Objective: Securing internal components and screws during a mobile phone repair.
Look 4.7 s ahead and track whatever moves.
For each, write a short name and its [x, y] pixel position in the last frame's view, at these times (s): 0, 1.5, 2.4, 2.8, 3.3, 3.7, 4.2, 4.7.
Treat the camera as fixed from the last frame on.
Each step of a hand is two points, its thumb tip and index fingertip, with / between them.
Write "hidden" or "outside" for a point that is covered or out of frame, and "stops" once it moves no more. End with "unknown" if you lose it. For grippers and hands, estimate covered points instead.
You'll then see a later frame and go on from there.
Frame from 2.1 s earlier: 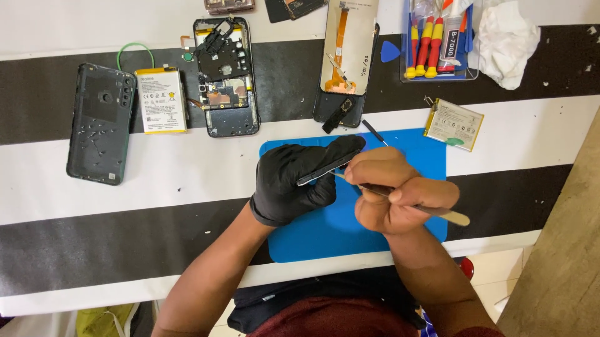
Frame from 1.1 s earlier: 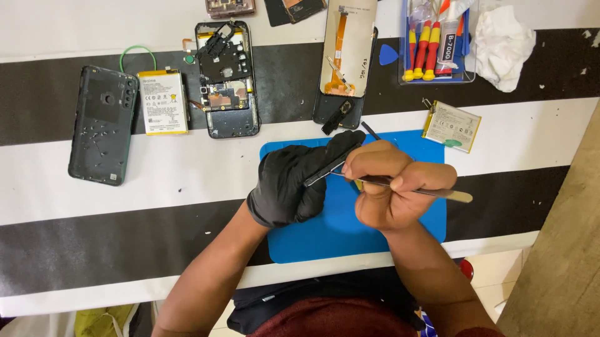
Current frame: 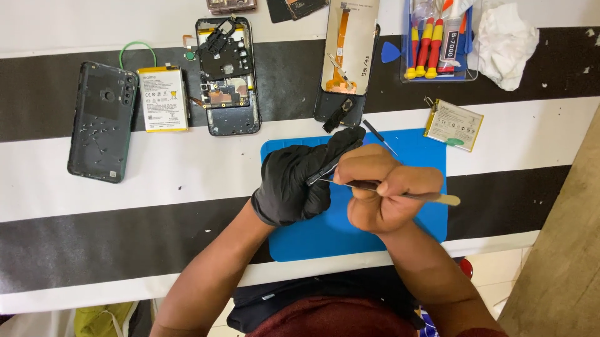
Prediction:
opened phone chassis with orange flex cable: [324, 171] [325, 178] [283, 147] [292, 156] [304, 161] [301, 160] [306, 160] [310, 161]
metal tweezers: [390, 190] [408, 139] [413, 153] [389, 183] [389, 183] [389, 180] [411, 144] [391, 117]
left hand: [343, 181]/[336, 146] [326, 149]/[326, 133] [268, 90]/[273, 81] [294, 100]/[291, 93] [312, 111]/[307, 102] [311, 110]/[306, 100] [310, 111]/[302, 100] [311, 114]/[308, 106]
right hand: [359, 182]/[381, 191] [404, 142]/[425, 135] [404, 155]/[414, 136] [410, 192]/[413, 177] [399, 192]/[409, 190] [385, 191]/[396, 190] [399, 147]/[402, 137] [372, 117]/[382, 114]

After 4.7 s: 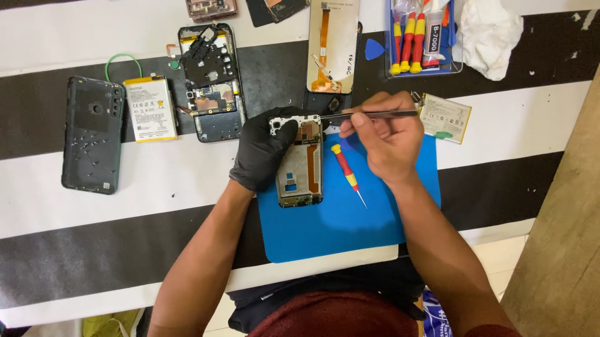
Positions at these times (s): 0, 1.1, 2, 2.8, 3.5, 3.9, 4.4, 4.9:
opened phone chassis with orange flex cable: [299, 162] [294, 159] [294, 161] [294, 161] [309, 174] stops
metal tweezers: [371, 115] [363, 128] [372, 133] [367, 132] [380, 117] stops
left hand: [297, 115]/[294, 107] [298, 115]/[294, 106] [294, 109]/[289, 101] [296, 111]/[292, 102] [313, 130]/[300, 120] [316, 130]/[305, 123] [316, 132]/[309, 121] [320, 129]/[310, 124]
right hand: [356, 115]/[366, 111] [353, 131]/[353, 124] [363, 133]/[363, 138] [357, 135]/[359, 141] [376, 119]/[375, 115] stops

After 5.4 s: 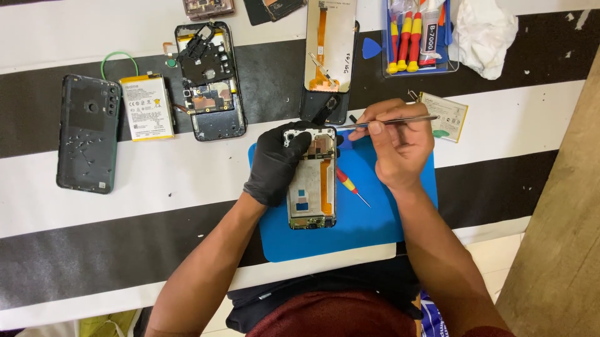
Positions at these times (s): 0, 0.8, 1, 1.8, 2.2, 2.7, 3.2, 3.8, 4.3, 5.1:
opened phone chassis with orange flex cable: [311, 179] [302, 170] [300, 165] [315, 178] stops
metal tweezers: [387, 123] [359, 167] stops
red and yellow screwdriver: [347, 183] [347, 183] [341, 186] [389, 137] [381, 134] [378, 135] [366, 141] [369, 147] [375, 142] [376, 140]
left hand: [317, 132]/[313, 124] [309, 117]/[301, 112] [306, 115]/[301, 107] [318, 132]/[314, 122] [318, 131]/[312, 122] [318, 132]/[311, 123] [314, 131]/[309, 122] [310, 128]/[309, 119] [312, 130]/[310, 121] [315, 131]/[309, 123]
right hand: [375, 119]/[381, 118] [339, 172]/[339, 161] [344, 170]/[340, 142] [388, 135]/[450, 111] [381, 134]/[435, 119] [377, 132]/[431, 119] [366, 142]/[408, 127] [374, 144]/[396, 136] [373, 139]/[406, 130] [374, 143]/[403, 127]

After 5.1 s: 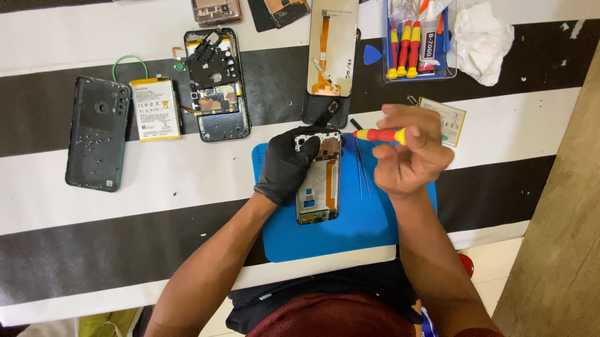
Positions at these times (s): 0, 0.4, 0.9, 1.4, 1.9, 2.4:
right hand: [374, 144]/[402, 128] [380, 151]/[410, 134] [371, 145]/[399, 138] [381, 147]/[394, 137] [380, 144]/[394, 135] [378, 142]/[406, 140]

